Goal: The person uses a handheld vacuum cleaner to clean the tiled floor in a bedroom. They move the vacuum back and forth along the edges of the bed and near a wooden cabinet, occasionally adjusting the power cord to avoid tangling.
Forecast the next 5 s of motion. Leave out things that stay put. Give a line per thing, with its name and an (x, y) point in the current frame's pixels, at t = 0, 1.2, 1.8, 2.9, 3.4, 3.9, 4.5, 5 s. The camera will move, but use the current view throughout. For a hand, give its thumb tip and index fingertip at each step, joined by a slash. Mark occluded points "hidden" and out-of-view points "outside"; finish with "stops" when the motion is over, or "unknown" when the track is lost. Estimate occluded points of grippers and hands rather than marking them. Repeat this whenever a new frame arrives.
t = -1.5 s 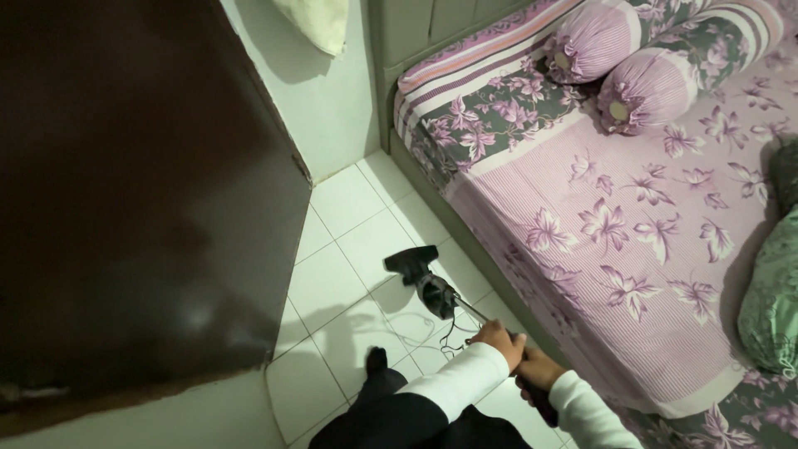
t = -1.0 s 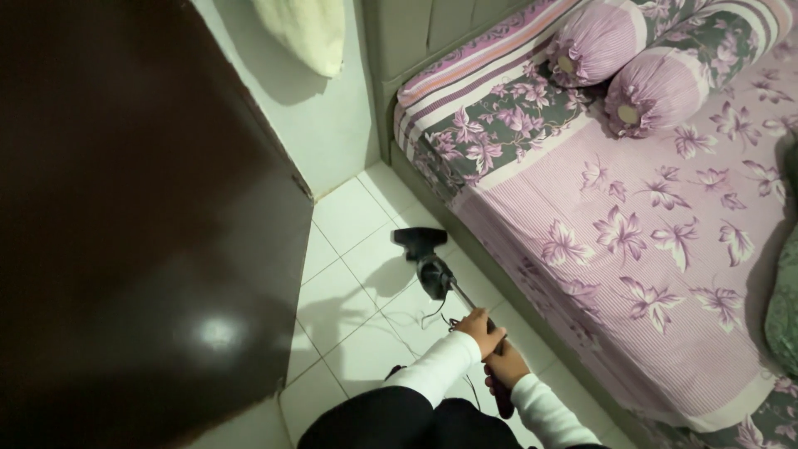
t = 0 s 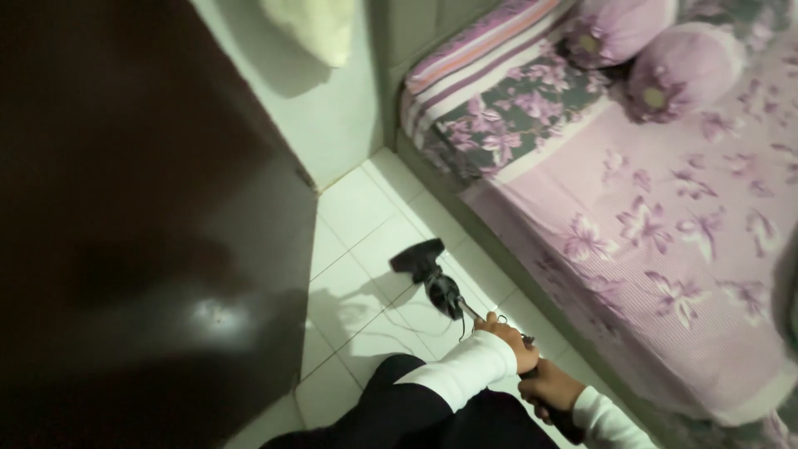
black stick vacuum cleaner: (449, 297) (356, 259) (339, 240) (375, 306) (382, 365) (363, 352) (428, 386) (418, 414)
left hand: (534, 347)/(509, 347) (409, 303)/(393, 285) (391, 279)/(367, 263) (466, 334)/(444, 328) (471, 365)/(455, 365) (441, 344)/(422, 347) (533, 372)/(504, 366) (500, 389)/(472, 382)
right hand: (525, 396)/(515, 378) (398, 337)/(402, 317) (372, 315)/(374, 306) (472, 361)/(473, 357) (488, 395)/(485, 391) (465, 371)/(460, 367) (541, 385)/(550, 374) (531, 377)/(528, 372)

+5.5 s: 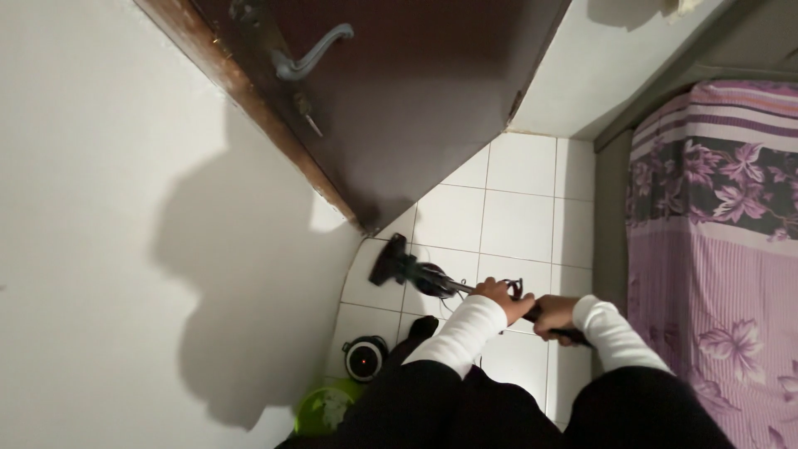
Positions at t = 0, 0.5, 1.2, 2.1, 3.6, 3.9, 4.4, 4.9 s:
black stick vacuum cleaner: (441, 283) (433, 283) (434, 301) (497, 401) (523, 392) (519, 372) (491, 279) (482, 234)
left hand: (534, 296)/(505, 292) (529, 301)/(498, 298) (528, 341)/(499, 331) outside/(589, 444) outside/(575, 445) (596, 439)/(561, 418) (529, 339)/(509, 312) (506, 303)/(491, 292)
right hand: (545, 337)/(547, 339) (538, 343)/(540, 345) (524, 378)/(523, 368) outside outside (557, 448)/(558, 432) (496, 358)/(499, 357) (475, 327)/(482, 328)

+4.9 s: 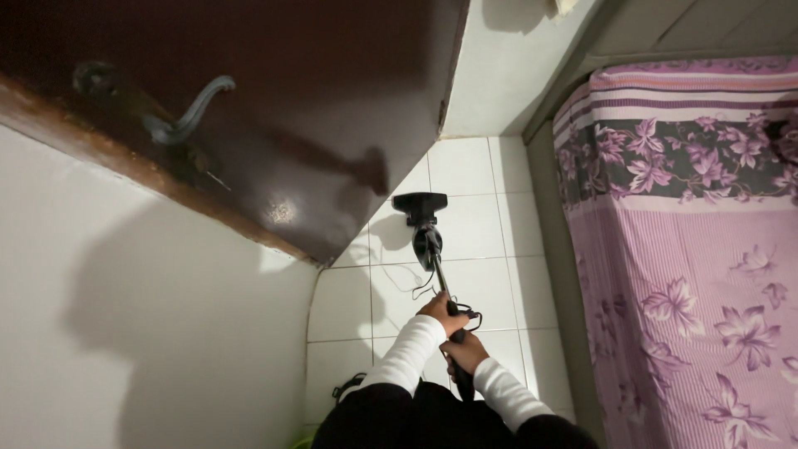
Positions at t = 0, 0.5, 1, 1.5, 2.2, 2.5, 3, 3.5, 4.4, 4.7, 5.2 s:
black stick vacuum cleaner: (431, 252) (472, 299) (495, 293) (527, 248) (547, 219) (548, 236) (527, 226) (512, 172) (491, 130) (490, 165) (490, 251)
left hand: (467, 318)/(451, 309) (514, 365)/(495, 356) (520, 358)/(502, 348) (550, 307)/(533, 294) (569, 272)/(543, 272) (582, 280)/(535, 248) (553, 263)/(535, 261) (535, 220)/(518, 215) (507, 178)/(495, 172) (517, 217)/(498, 208) (502, 295)/(499, 294)
right hand: (442, 349)/(449, 348) (475, 378)/(487, 386) (491, 361)/(484, 374) (521, 315)/(516, 323) (543, 282)/(536, 294) (561, 315)/(558, 316) (567, 295)/(569, 291) (531, 237)/(536, 237) (489, 196)/(494, 197) (491, 234)/(498, 236) (484, 307)/(489, 311)

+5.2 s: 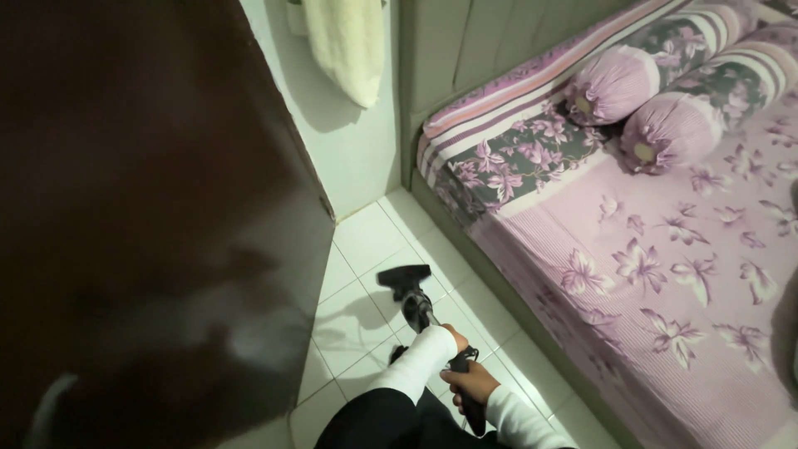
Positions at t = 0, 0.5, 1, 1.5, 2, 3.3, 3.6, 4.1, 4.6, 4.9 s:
black stick vacuum cleaner: (421, 314) (418, 290) (395, 225) (384, 196) (382, 183) (502, 374) (515, 410) (533, 377) (543, 386) (549, 415)
left hand: (453, 344)/(451, 343) (453, 330)/(451, 326) (431, 256)/(417, 260) (418, 227)/(407, 231) (411, 215)/(403, 219) outside/(497, 437) outside outside/(507, 431) outside/(507, 445) outside
right hand: (441, 375)/(448, 374) (434, 344)/(445, 347) (407, 281)/(411, 281) (394, 248)/(400, 247) (389, 228)/(397, 228) outside outside (480, 431)/(481, 440) (489, 434)/(481, 444) (496, 436)/(492, 447)

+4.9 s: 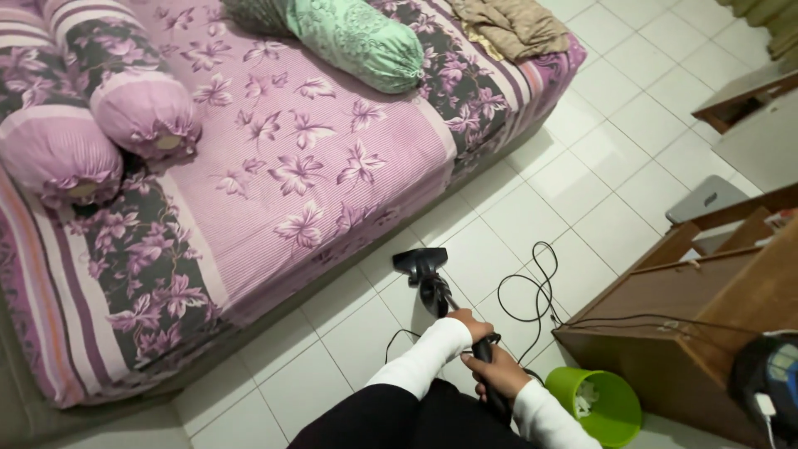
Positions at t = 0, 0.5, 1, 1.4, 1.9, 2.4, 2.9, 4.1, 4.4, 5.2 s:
black stick vacuum cleaner: (440, 298) (434, 278) (448, 278) (487, 286) (504, 251) (500, 182) (507, 152) (519, 231) (536, 211) (587, 155)
left hand: (491, 328)/(472, 325) (477, 309)/(456, 295) (500, 322)/(476, 307) (535, 322)/(511, 315) (535, 289)/(515, 276) (510, 222)/(502, 211) (499, 200)/(496, 175) (512, 276)/(509, 267) (527, 253)/(526, 249) (558, 196)/(558, 195)
right hand: (462, 356)/(469, 357) (451, 343)/(458, 339) (473, 360)/(483, 353) (512, 334)/(510, 341) (515, 295)/(507, 306) (488, 224)/(480, 229) (483, 178)/(473, 188) (504, 271)/(489, 276) (518, 246)/(509, 253) (549, 183)/(547, 192)

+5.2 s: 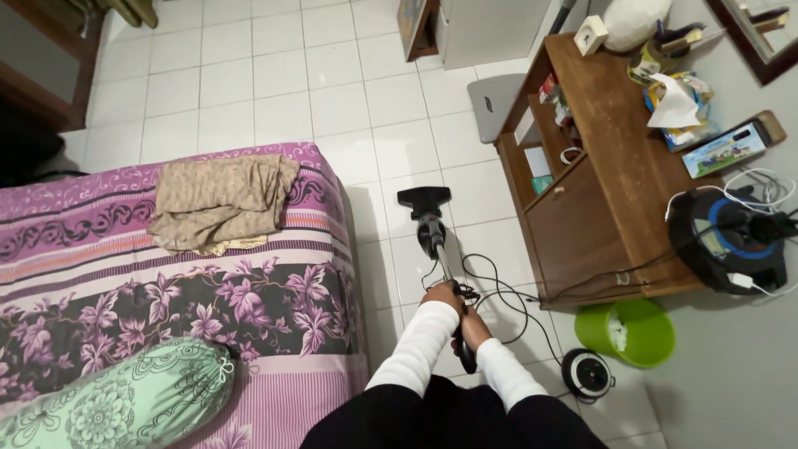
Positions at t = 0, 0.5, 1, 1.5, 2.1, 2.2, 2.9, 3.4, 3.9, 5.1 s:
black stick vacuum cleaner: (434, 243) (454, 287) (522, 373) (540, 386) (515, 276) (514, 268) (517, 274) (500, 287) (491, 281) (524, 291)
looped black power cord: (501, 303) (501, 303) (501, 303) (501, 303) (501, 303) (501, 303) (501, 303) (508, 320) (492, 328) (597, 351)
left hand: (461, 299)/(456, 291) (499, 350)/(492, 341) outside/(559, 436) outside/(574, 439) (543, 339)/(519, 344) (535, 335)/(519, 343) (532, 355)/(532, 352) (502, 370)/(501, 362) (496, 378)/(495, 366) (541, 367)/(532, 362)
right hand: (451, 315)/(452, 310) (498, 360)/(491, 371) outside outside (539, 348)/(528, 350) (537, 345)/(527, 349) (565, 392)/(564, 382) (535, 346)/(551, 337) (517, 353)/(516, 347) (659, 366)/(659, 372)

